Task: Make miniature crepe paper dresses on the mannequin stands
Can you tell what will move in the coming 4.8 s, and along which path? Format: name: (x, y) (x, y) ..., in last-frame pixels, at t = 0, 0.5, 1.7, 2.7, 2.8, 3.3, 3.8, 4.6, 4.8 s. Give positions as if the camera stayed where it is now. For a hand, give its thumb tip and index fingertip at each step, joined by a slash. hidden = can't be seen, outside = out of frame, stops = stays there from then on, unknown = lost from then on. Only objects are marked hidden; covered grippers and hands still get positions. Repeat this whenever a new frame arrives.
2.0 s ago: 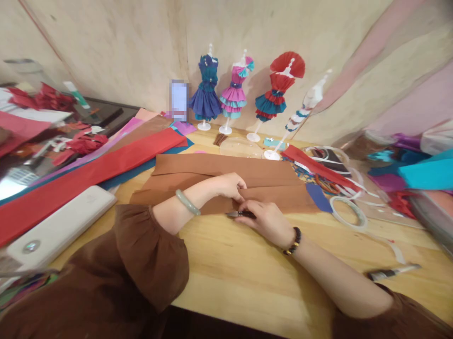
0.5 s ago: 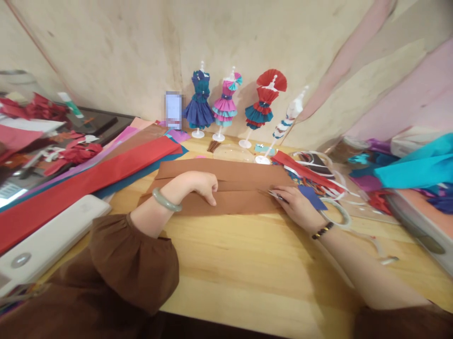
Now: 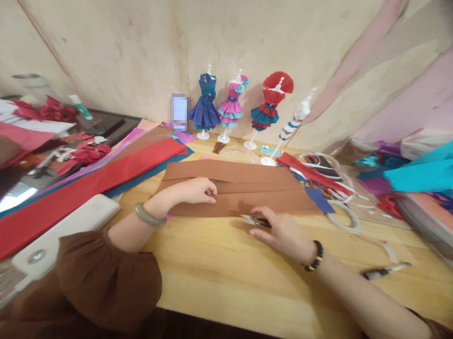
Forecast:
small black thread snips: (256, 220) (257, 221) (242, 218) (245, 219) (245, 219) (243, 219) stops
left hand: (215, 202)/(213, 201) (213, 203)/(212, 204) (216, 201)/(216, 203) (223, 211)/(216, 205) (223, 213)/(217, 204) (222, 212)/(214, 203) (222, 212)/(223, 199) (219, 215)/(223, 211) (219, 215)/(223, 212)
right hand: (250, 228)/(250, 215) (253, 223)/(256, 222) (239, 221)/(243, 218) (242, 223)/(245, 218) (243, 223)/(246, 218) (240, 224)/(244, 219) (238, 224)/(242, 220) stops

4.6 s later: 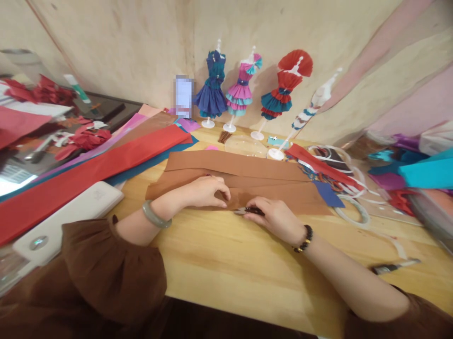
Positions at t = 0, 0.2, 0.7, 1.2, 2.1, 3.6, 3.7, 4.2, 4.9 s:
small black thread snips: (248, 211) (246, 210) (247, 211) (242, 211) (239, 212) (234, 211) (234, 212) (230, 212) (229, 213)
right hand: (244, 214)/(247, 211) (242, 214)/(246, 211) (241, 214)/(246, 212) (237, 215)/(242, 210) (234, 215)/(239, 212) (227, 215)/(232, 210) stops

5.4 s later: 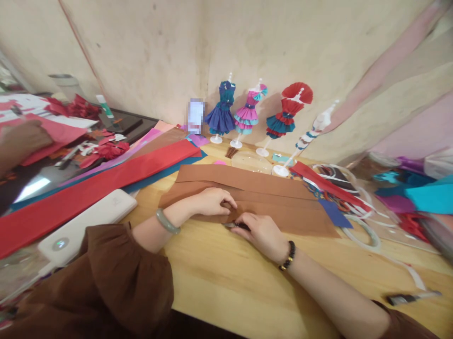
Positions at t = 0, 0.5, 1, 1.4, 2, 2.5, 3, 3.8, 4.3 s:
small black thread snips: (236, 226) (248, 235) (285, 214) (297, 214) (319, 210) (275, 244) (274, 234) (262, 229) (258, 229)
brown crepe paper sheet: (244, 197) (244, 196) (245, 195) (252, 197) (257, 198) stops
left hand: (228, 212)/(236, 209) (230, 213)/(237, 209) (231, 212)/(239, 206) (231, 215)/(236, 201) (228, 206)/(229, 203) (226, 204)/(232, 198) (230, 207)/(236, 201) (231, 206)/(240, 203) (231, 206)/(239, 204)
right hand: (231, 229)/(236, 227) (241, 245)/(245, 234) (284, 215)/(276, 210) (296, 215)/(287, 210) (312, 210)/(303, 203) (274, 244)/(260, 238) (274, 238)/(273, 236) (260, 232)/(261, 229) (256, 233)/(256, 228)

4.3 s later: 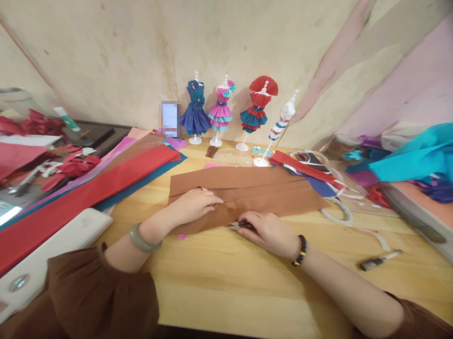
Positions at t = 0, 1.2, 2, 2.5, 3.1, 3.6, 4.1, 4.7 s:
small black thread snips: (242, 225) (238, 226) (235, 226) (234, 227) (231, 228) (228, 229) (223, 229) (223, 230)
right hand: (240, 229)/(240, 225) (236, 228)/(240, 224) (234, 228)/(237, 224) (231, 229)/(235, 226) (229, 230)/(233, 227) (226, 231)/(230, 228) (222, 232)/(227, 229) (221, 233)/(225, 230)

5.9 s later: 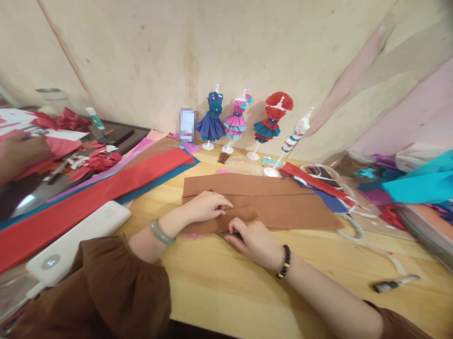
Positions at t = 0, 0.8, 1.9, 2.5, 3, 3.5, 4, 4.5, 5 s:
small black thread snips: (231, 234) (228, 234) (227, 235) (221, 236) (220, 235) (220, 234) (217, 235) (220, 237) (221, 237)
left hand: (223, 212)/(231, 210) (223, 211)/(232, 209) (210, 213)/(209, 213) (210, 215)/(216, 209) (210, 216)/(217, 210) (211, 217)/(219, 210) stops
right hand: (228, 236)/(232, 234) (226, 236)/(230, 233) (228, 239)/(233, 236) (221, 239)/(227, 238) (219, 238)/(224, 237) stops

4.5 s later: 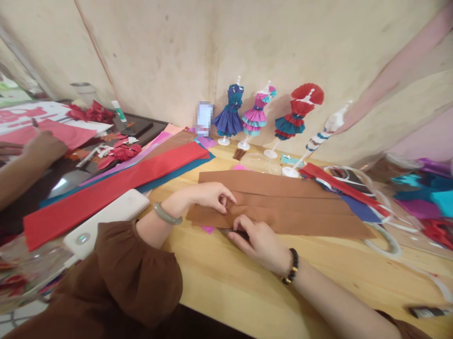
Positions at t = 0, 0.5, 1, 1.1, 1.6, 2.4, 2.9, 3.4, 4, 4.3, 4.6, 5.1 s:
small black thread snips: (234, 233) (235, 233) (234, 233) (232, 232) (226, 230) (220, 231) (216, 230) (215, 231) (211, 229) stops
right hand: (232, 233)/(236, 233) (231, 234)/(235, 235) (231, 235)/(235, 232) (230, 235)/(233, 232) (225, 232)/(230, 231) (218, 234)/(224, 231) (215, 233)/(222, 232) (214, 234)/(221, 232) (210, 231)/(217, 230) stops

